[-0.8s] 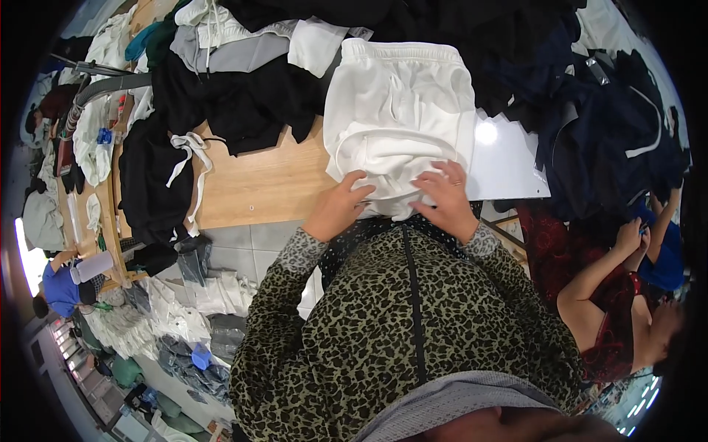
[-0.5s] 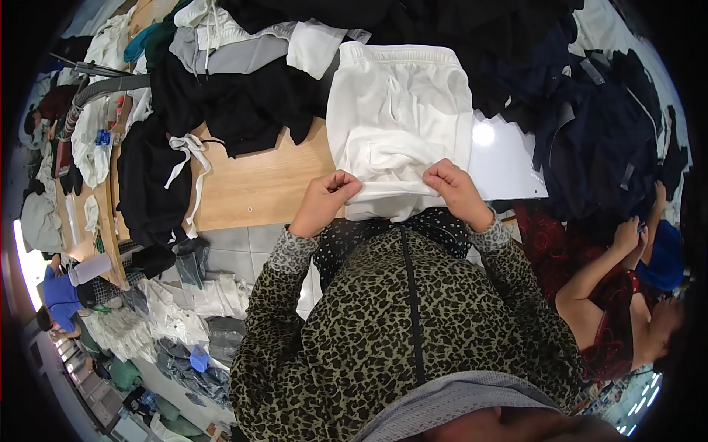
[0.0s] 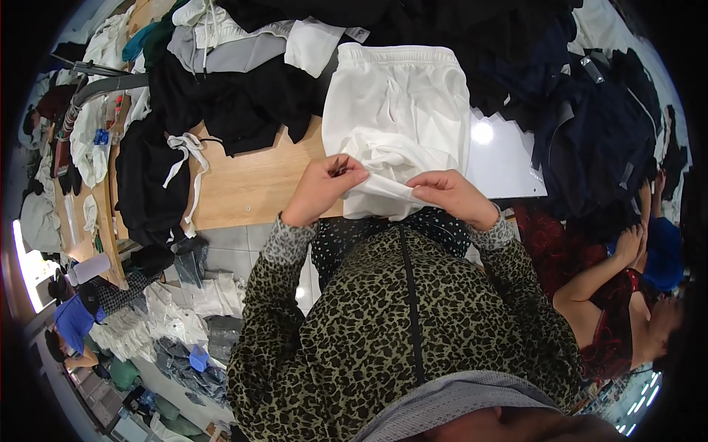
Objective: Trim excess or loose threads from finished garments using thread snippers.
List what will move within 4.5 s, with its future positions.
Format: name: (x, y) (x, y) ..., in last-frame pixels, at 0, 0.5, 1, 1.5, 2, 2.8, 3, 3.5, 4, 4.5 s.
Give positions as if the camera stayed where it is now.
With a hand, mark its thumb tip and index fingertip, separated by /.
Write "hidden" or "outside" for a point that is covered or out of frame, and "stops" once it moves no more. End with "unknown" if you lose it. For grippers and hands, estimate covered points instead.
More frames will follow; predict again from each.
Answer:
red thread snippers: (338, 169) (369, 179) (371, 168) (378, 176) (385, 185) (387, 186) (387, 185) (342, 138) (339, 134) (336, 130)
left hand: (365, 174)/(364, 175) (393, 175)/(392, 165) (396, 170)/(395, 173) (404, 168)/(401, 164) (392, 202)/(383, 175) (391, 201)/(385, 177) (389, 202)/(385, 176) (375, 152)/(367, 121) (374, 148)/(359, 115) (371, 145)/(357, 115)
right hand: (415, 190)/(408, 192) (414, 179)/(412, 148) (409, 183)/(402, 156) (403, 176)/(394, 167) (409, 167)/(404, 168) (407, 171)/(402, 173) (406, 168)/(401, 172) (411, 176)/(401, 148) (414, 183)/(408, 144) (418, 183)/(413, 146)

